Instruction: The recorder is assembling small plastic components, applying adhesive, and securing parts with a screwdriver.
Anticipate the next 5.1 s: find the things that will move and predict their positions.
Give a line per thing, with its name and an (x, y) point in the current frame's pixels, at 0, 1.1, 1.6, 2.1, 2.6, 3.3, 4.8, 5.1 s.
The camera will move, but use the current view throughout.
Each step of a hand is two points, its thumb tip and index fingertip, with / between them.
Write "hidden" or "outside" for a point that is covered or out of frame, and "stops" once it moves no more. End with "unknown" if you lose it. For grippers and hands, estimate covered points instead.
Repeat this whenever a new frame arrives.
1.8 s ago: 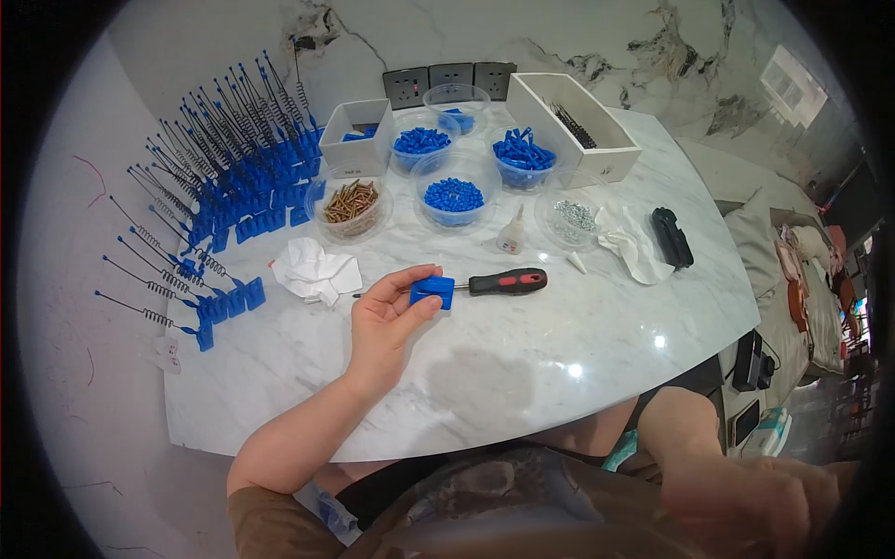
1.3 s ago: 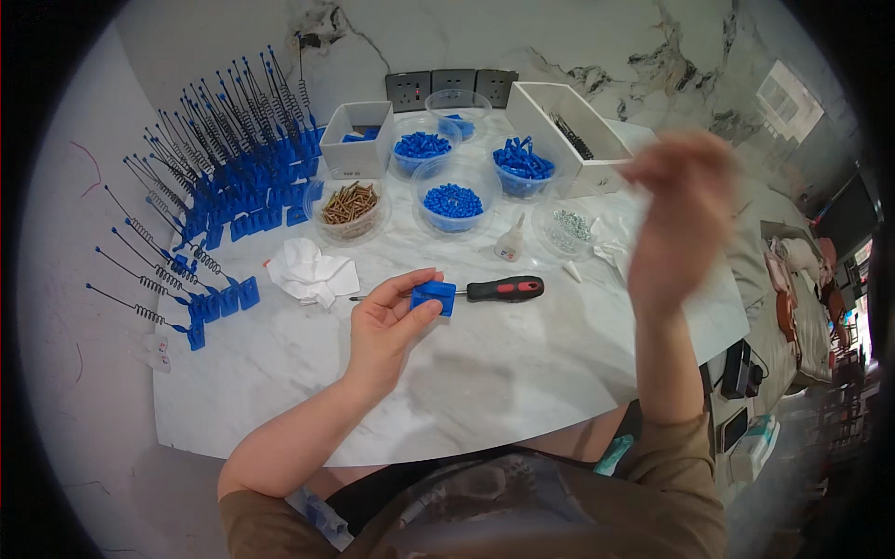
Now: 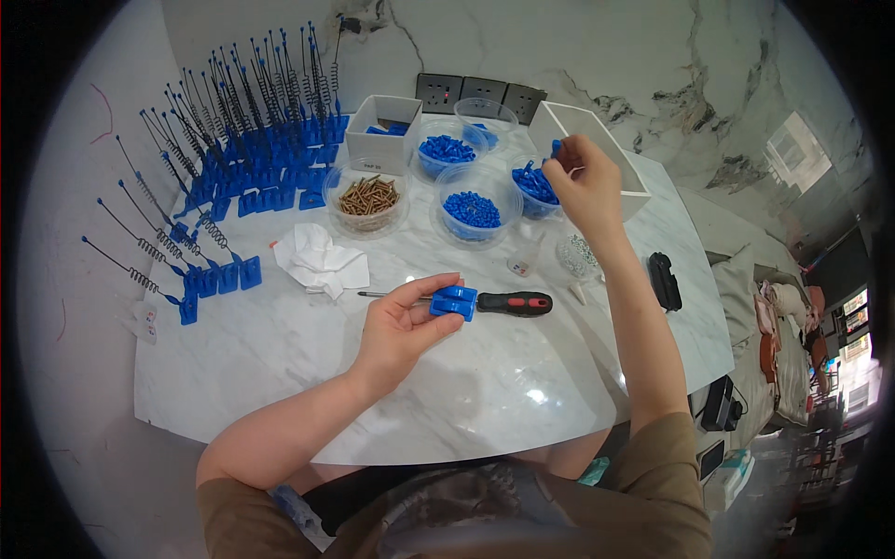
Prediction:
blue square plastic base: (453, 302) (476, 339) (475, 343) (470, 342) (468, 337) (450, 309) (447, 294) (449, 295)
blue plastic connector arm: (555, 148) (500, 316) (494, 330) (486, 336) (478, 335) (449, 300) (442, 276) (446, 278)
left hand: (456, 320)/(455, 278) (473, 364)/(474, 319) (477, 365)/(476, 324) (475, 360)/(474, 323) (472, 358)/(476, 324) (452, 318)/(450, 294) (453, 300)/(446, 275) (457, 305)/(449, 279)
right hand: (545, 172)/(555, 164) (500, 328)/(495, 312) (497, 340)/(491, 322) (492, 347)/(480, 319) (489, 351)/(471, 302) (448, 242)/(436, 217) (372, 187)/(366, 187) (375, 191)/(369, 191)

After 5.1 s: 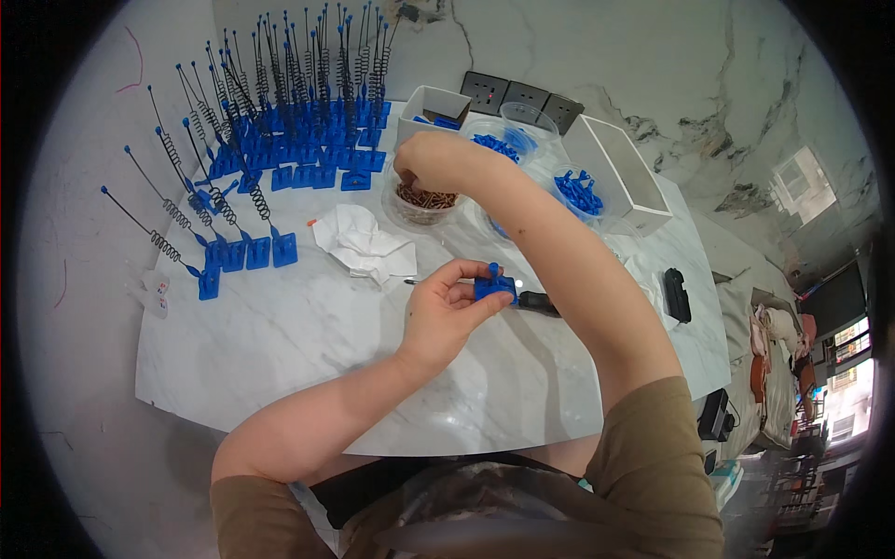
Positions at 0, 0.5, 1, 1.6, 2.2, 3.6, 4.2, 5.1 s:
blue square plastic base: (495, 291) (490, 291) (502, 316) (491, 349) (497, 363) (505, 342) (500, 335) (504, 333)
blue plastic connector arm: (494, 274) (490, 273) (481, 302) (469, 344) (476, 367) (485, 333) (487, 315) (484, 337)
brass screw: (414, 187) (490, 242) (533, 305) (529, 338) (533, 353) (518, 338) (519, 328) hidden
left hand: (503, 301)/(495, 275) (505, 305)/(492, 274) (495, 328)/(500, 301) (478, 358)/(471, 333) (485, 379)/(478, 357) (492, 348)/(487, 328) (490, 326)/(487, 317) (495, 349)/(489, 328)
right hand: (420, 181)/(413, 180) (514, 245)/(513, 232) (548, 304)/(553, 290) (543, 355)/(554, 334) (547, 373)/(558, 352) (525, 348)/(536, 326) (526, 335)/(533, 321) (510, 353)/(523, 319)

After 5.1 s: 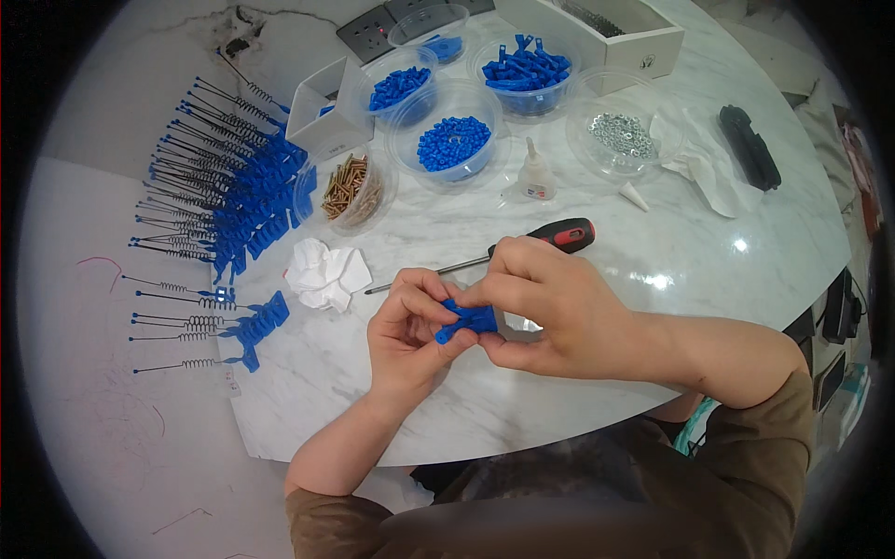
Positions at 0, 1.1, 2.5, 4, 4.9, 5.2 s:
blue square plastic base: (473, 319) (453, 290) (457, 284) (466, 281) (472, 289) (467, 292)
blue plastic connector arm: (450, 331) hidden hidden hidden (456, 306) (455, 308)
brass screw: hidden (452, 300) (457, 296) (469, 295) hidden hidden
left hand: (474, 337)/(451, 319) (424, 294)/(429, 280) (428, 288)/(434, 273) (438, 282)/(451, 267) (473, 314)/(463, 277) (483, 320)/(468, 279)
right hand: (495, 337)/(480, 298) (564, 216)/(546, 196) (627, 135)/(624, 130) (489, 304)/(467, 297) (488, 305)/(478, 271) (492, 307)/(478, 290)

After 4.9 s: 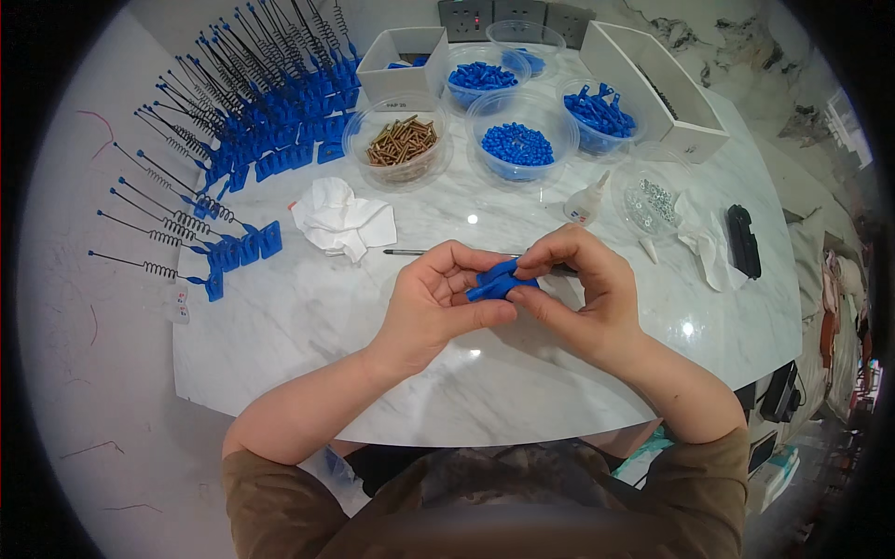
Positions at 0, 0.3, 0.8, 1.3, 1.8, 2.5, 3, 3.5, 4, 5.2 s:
blue square plastic base: (508, 278) (501, 279) (498, 274) (494, 278) (493, 280) (496, 276) (495, 269) (493, 258) (490, 256) (485, 251)
blue plastic connector arm: (482, 291) (479, 292) (474, 282) (470, 275) (471, 278) (472, 279) (472, 283) (476, 270) (473, 267) hidden
brass screw: hidden hidden hidden (495, 287) (497, 288) (500, 289) (500, 282) (497, 266) (495, 263) hidden
small silver nut: hidden hidden hidden (495, 289) (497, 289) (499, 291) (501, 288) (505, 277) (503, 270) (498, 265)
left hand: (498, 302)/(497, 266) (504, 311)/(499, 269) (493, 298)/(497, 259) (483, 274)/(497, 255) (491, 306)/(499, 258) (490, 304)/(496, 253) (488, 298)/(483, 255) (484, 289)/(477, 254) (482, 284)/(472, 252) unknown
right hand: (519, 297)/(526, 263) (522, 300)/(522, 279) (522, 309)/(513, 290) (524, 302)/(517, 279) (522, 305)/(516, 282) (525, 306)/(528, 288) (518, 300)/(530, 283) (519, 291)/(527, 273) (519, 279)/(522, 262) (510, 277)/(520, 263)

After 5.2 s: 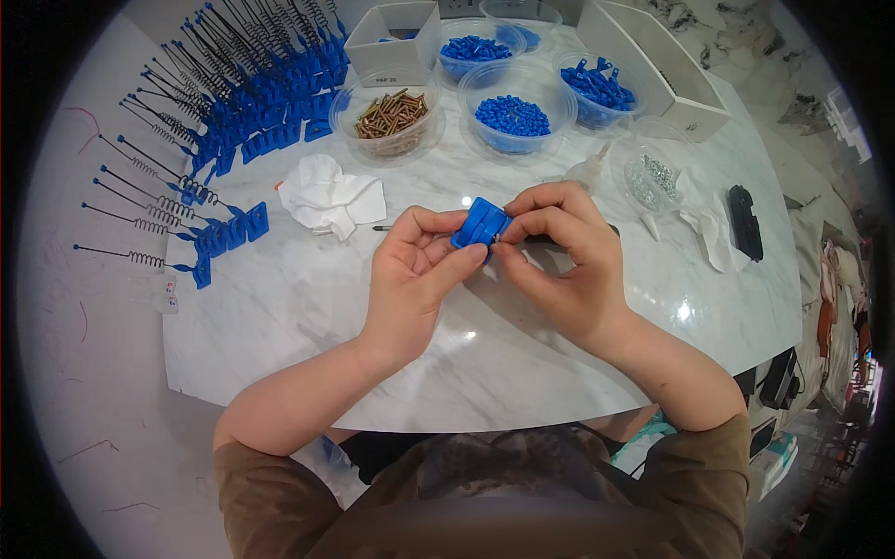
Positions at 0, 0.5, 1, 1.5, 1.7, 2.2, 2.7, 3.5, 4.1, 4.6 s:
blue square plastic base: (482, 225) (483, 225) (482, 231) (483, 246) (484, 246) (434, 191) (351, 154) (400, 203) (468, 273) (476, 307)
blue plastic connector arm: hidden (465, 237) (467, 236) (466, 264) (462, 257) (399, 205) (330, 174) (371, 221) (438, 284) (445, 310)
brass screw: hidden (490, 234) (495, 239) hidden hidden hidden hidden hidden hidden (480, 300)
small silver nut: (496, 239) (497, 239) (498, 239) (498, 261) hidden hidden hidden hidden hidden hidden
screwdriver with black and red handle: (526, 235) (526, 235) (526, 235) (526, 235) (526, 235) (526, 232) (522, 228) (567, 147) (724, 185) (694, 178)
crumpled white tissue: (331, 196) (331, 196) (331, 196) (331, 196) (331, 196) (331, 196) (373, 185) (331, 197) stops
right hand: (509, 252)/(520, 237) (509, 252)/(518, 235) (517, 244)/(527, 225) (522, 263)/(520, 246) (526, 267)/(523, 247) (553, 256)/(537, 217) (557, 267)/(538, 224) (553, 317)/(572, 159) (804, 230)/(736, 147) (761, 144)/(688, 134)

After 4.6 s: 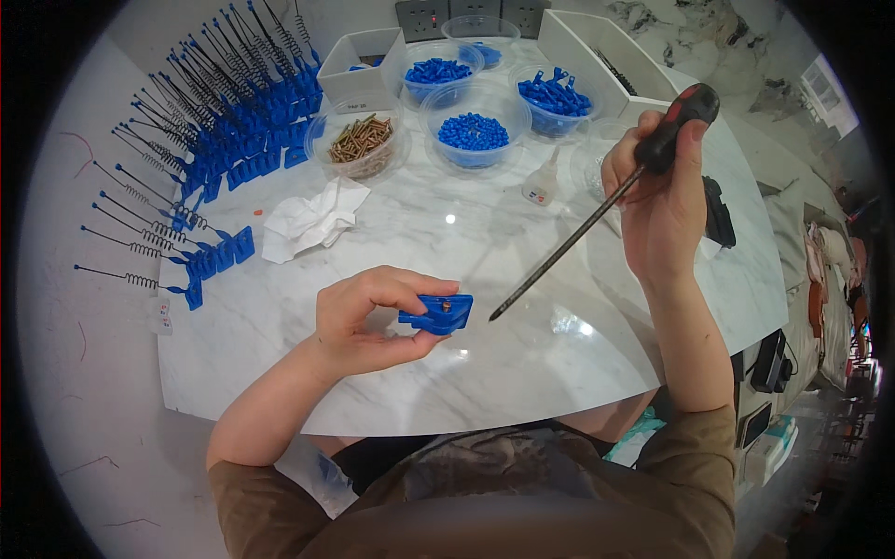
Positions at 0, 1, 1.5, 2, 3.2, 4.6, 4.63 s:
blue square plastic base: (443, 313) (457, 340) (462, 353) (450, 337) (446, 341) (446, 330) (445, 331)
blue plastic connector arm: (414, 317) hidden hidden (426, 335) (422, 340) (421, 331) (421, 331)
brass screw: (446, 306) (466, 338) (471, 352) (460, 333) (455, 336) (455, 325) (455, 326)
screwdriver with black and red handle: (639, 170) (589, 189) (573, 193) (574, 180) (584, 180) (589, 188) (588, 188)
left hand: (439, 332)/(422, 307) (448, 358)/(411, 350) (444, 367)/(416, 362) (442, 353)/(405, 335) (438, 356)/(398, 339) (431, 342)/(429, 323) (432, 343)/(428, 323)
right hand: (709, 127)/(635, 130) (659, 127)/(590, 143) (610, 129)/(568, 161) (618, 125)/(568, 107) (677, 107)/(637, 69) (695, 106)/(650, 70) (695, 109)/(648, 70)

